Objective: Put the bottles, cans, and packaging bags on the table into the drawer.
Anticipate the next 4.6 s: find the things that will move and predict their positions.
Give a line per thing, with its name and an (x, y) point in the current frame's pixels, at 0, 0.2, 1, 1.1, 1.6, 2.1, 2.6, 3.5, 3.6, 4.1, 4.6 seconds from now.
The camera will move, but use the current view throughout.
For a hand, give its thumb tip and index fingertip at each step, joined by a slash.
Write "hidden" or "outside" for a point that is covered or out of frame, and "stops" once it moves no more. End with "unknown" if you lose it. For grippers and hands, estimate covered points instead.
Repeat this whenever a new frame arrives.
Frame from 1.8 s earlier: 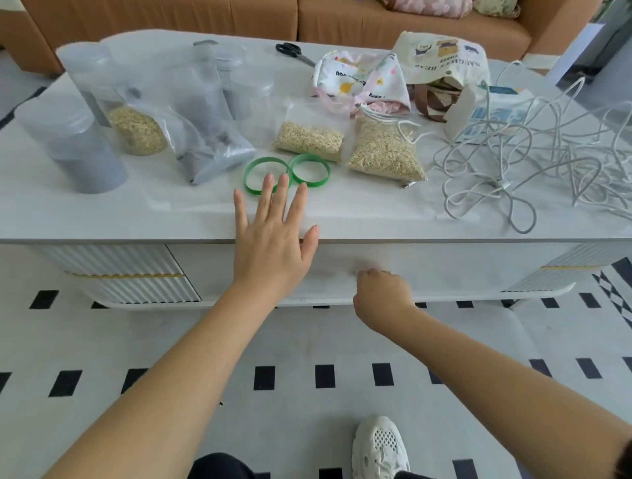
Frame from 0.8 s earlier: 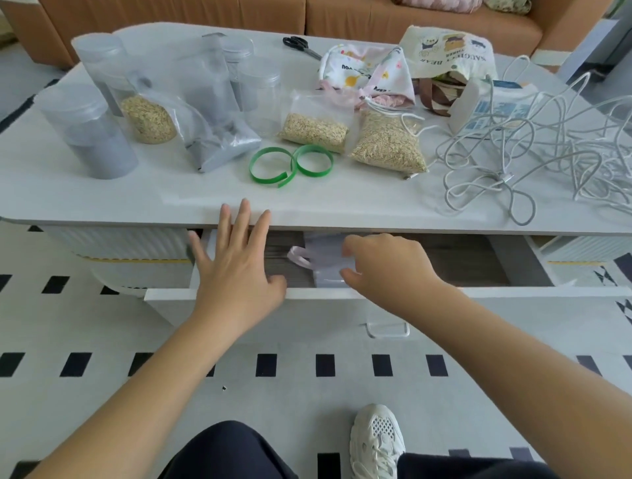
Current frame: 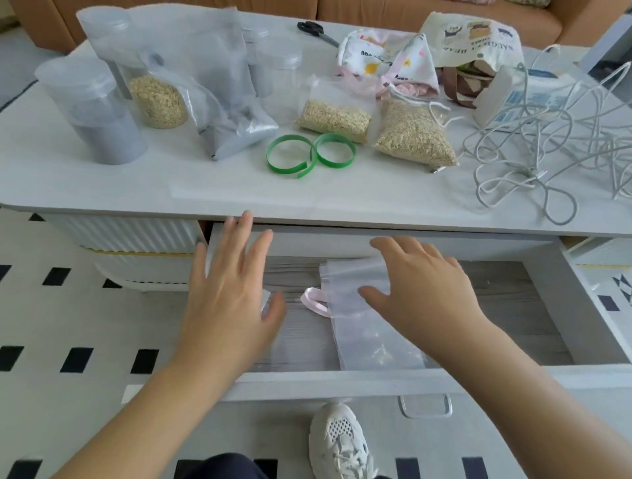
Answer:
clear jar of gray powder: (95, 111) (95, 111) (95, 111) (92, 99) (71, 96) (227, 261) (249, 260) (238, 248) stops
clear jar of oats: (151, 89) (151, 89) (151, 89) (151, 85) (128, 39) (300, 205) (295, 267) (281, 251) stops
empty clear jar: (279, 79) (279, 79) (279, 79) (279, 79) (279, 79) (279, 79) (279, 79) (279, 79) (279, 79) (279, 79) (293, 68)
left hand: (276, 297)/(263, 238) (245, 229)/(236, 185) (122, 107)/(29, 48) (122, 108)/(24, 48) (106, 99)/outside (241, 293)/(226, 217) (254, 281)/(242, 229) (211, 167)/(207, 183) (210, 122)/(212, 128) (232, 33)/(224, 32) (268, 56)/(244, 19)
right hand: (358, 279)/(370, 235) (335, 218)/(338, 195) (133, 55)/(126, 11) (127, 59)/(128, 19) (88, 12)/outside (287, 224)/(290, 152) (293, 278)/(286, 232) (311, 167)/(312, 182) (307, 116)/(305, 123) (267, 60)/(283, 17) (285, 52)/(306, 24)

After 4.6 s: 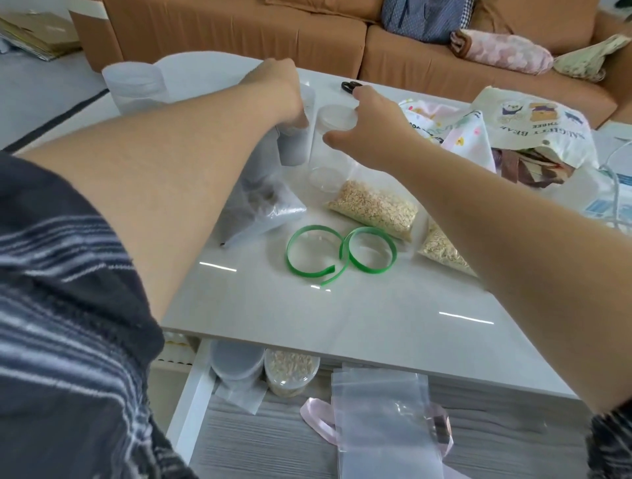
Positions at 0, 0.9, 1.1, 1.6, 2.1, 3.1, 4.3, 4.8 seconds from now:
clear jar of gray powder: (295, 126) (265, 374) (236, 463) (223, 439) (220, 441) (216, 430) stops
empty clear jar: (333, 146) (375, 372) (328, 461) (289, 437) (279, 436) stops
clear jar of gray powder: (136, 89) (136, 89) (136, 89) (136, 89) (136, 89) (136, 89) (147, 125) (179, 119)
clear jar of dark powder: (261, 158) (261, 158) (261, 158) (261, 158) (261, 158) (261, 158) (244, 148) (248, 139)
left hand: (306, 127)/(286, 85) (306, 390)/(290, 213) outside/(279, 345) (206, 469)/(238, 392) (207, 466)/(231, 396) (200, 389)/(190, 381) (148, 98)/(141, 67) (192, 102)/(163, 56)
right hand: (327, 129)/(354, 98) (350, 355)/(392, 238) (315, 473)/(336, 336) (286, 459)/(280, 377) (278, 465)/(300, 425) (308, 386)/(335, 390) (219, 96)/(245, 105) (231, 136)/(251, 93)

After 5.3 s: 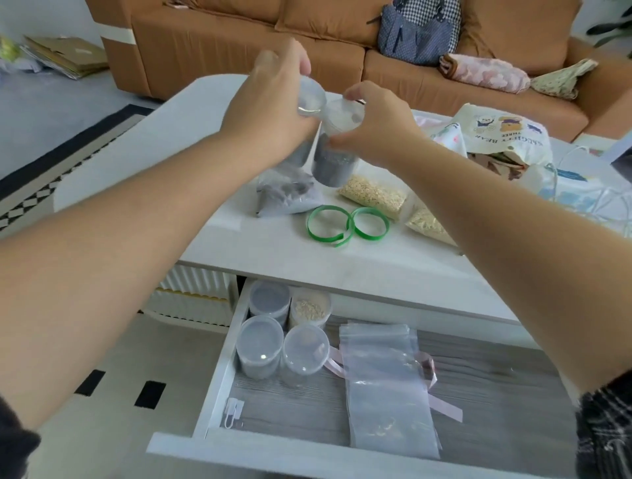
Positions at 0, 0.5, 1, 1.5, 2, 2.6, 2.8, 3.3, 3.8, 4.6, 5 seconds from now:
clear jar of gray powder: (303, 119) (314, 245) (266, 390) (253, 386) (253, 392) (258, 399) (260, 400) (270, 402) stops
clear jar of dark powder: (338, 143) (367, 259) (323, 385) (307, 392) (302, 396) (309, 404) stops
large bag of oats: (430, 224) (430, 224) (430, 224) (430, 224) (430, 224) (430, 224) (430, 224) (430, 224) (451, 217) (465, 264) (428, 359)
left hand: (314, 110)/(303, 69) (341, 256)/(330, 195) (279, 413)/(312, 343) (263, 402)/(293, 340) (261, 424)/(287, 358) (246, 431)/(285, 374) (266, 427)/(297, 363) (345, 311)/(345, 314) (426, 207)/(427, 205) (455, 264)/(432, 224) (419, 341)/(405, 326)
right hand: (327, 135)/(344, 91) (355, 266)/(362, 196) (314, 403)/(306, 328) (296, 402)/(299, 330) (290, 433)/(292, 358) (316, 429)/(297, 370) (313, 433)/(305, 371) (417, 285)/(408, 272) (469, 228)/(466, 221) (484, 273)/(455, 282) (437, 386)/(432, 358)

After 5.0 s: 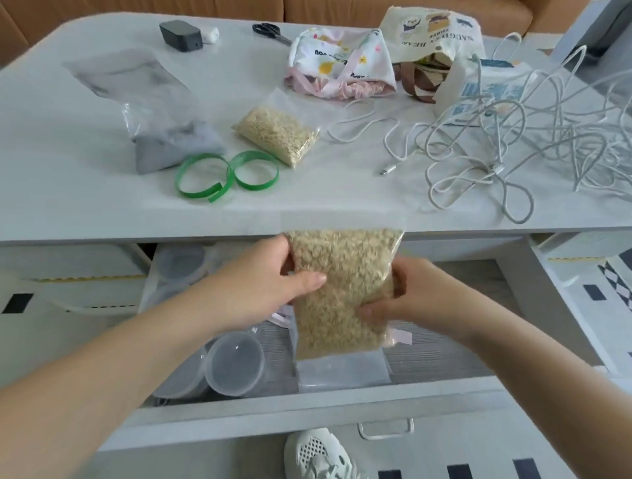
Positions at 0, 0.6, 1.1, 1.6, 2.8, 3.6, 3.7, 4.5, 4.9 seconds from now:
large bag of oats: (342, 291) (336, 279) stops
small bag of oats: (278, 128) (278, 128) (278, 128) (278, 128) (319, 107) (329, 107) (329, 112) (340, 216) (336, 313)
zip bag of gray powder: (158, 112) (158, 112) (158, 112) (158, 112) (192, 40) (330, 77) (337, 93) (351, 190) (337, 314)
left hand: (330, 275)/(319, 262) (318, 247)/(304, 245) (295, 268)/(303, 283) (233, 115)/(244, 118) (153, 17)/(167, 31) (297, 61)/(298, 75) (306, 74)/(302, 75) (322, 175)/(322, 166) (318, 301)/(316, 308)
right hand: (360, 317)/(354, 289) (341, 271)/(352, 261) (366, 270)/(385, 289) (328, 155)/(328, 159) (346, 124)/(337, 104) (346, 98)/(340, 93) (355, 102)/(351, 95) (383, 186)/(372, 187) (366, 310)/(350, 305)

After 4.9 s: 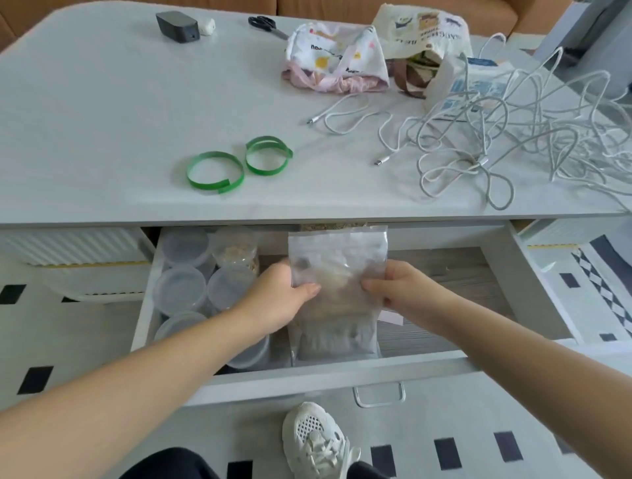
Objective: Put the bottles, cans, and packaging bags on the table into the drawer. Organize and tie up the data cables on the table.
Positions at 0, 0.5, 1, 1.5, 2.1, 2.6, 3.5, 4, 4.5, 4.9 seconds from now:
white table drawer: (351, 311) (351, 311) (349, 312) (351, 280) (369, 264) (373, 269) (373, 269) (373, 269) hidden hidden
zip bag of gray powder: (336, 294) (334, 299) (335, 254) (335, 254) (335, 254) hidden hidden hidden hidden hidden
white data cable: (357, 117) (357, 117) (357, 117) (357, 117) (357, 117) (357, 117) (359, 90) (383, 85) (390, 93) (388, 91)
left hand: (319, 281)/(317, 286) (307, 273)/(300, 267) (318, 314)/(300, 268) (308, 243)/(287, 191) (313, 209)/(278, 178) (355, 129)/(331, 105) (332, 79)/(328, 88) (362, 113)/(351, 110) (360, 111)/(364, 111) (367, 98)/(363, 95)
right hand: (363, 289)/(348, 284) (362, 278)/(362, 287) (395, 281)/(391, 276) (375, 221)/(370, 210) (419, 154)/(398, 142) (407, 160)/(393, 153) (391, 89)/(379, 91) (386, 100)/(373, 84) (393, 86)/(381, 77) (398, 72)/(377, 79)

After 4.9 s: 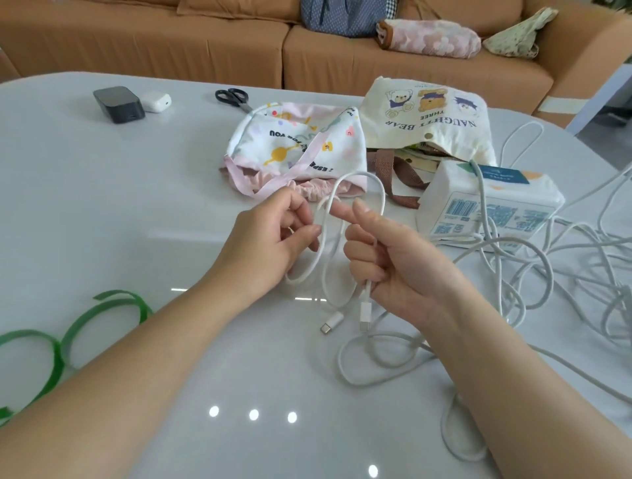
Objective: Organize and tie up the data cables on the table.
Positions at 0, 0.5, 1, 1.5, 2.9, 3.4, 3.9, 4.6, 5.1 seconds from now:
white data cable: (346, 222) (356, 235) (347, 255) (345, 236) (389, 227) (372, 240) (370, 233) (380, 217) (383, 218)
left hand: (317, 226)/(308, 224) (314, 224)/(311, 213) (276, 168)/(286, 174) (302, 198)/(295, 179) (324, 238)/(299, 250) (304, 223)/(282, 225) (285, 185)/(276, 204) (299, 214)/(300, 227) (331, 253)/(319, 262)
right hand: (354, 206)/(327, 207) (345, 205)/(361, 214) (337, 236)/(340, 248) (332, 219)/(326, 240) (383, 188)/(383, 209) (344, 208)/(349, 225) (336, 222)/(337, 250) (350, 194)/(329, 200) (353, 185)/(352, 205)

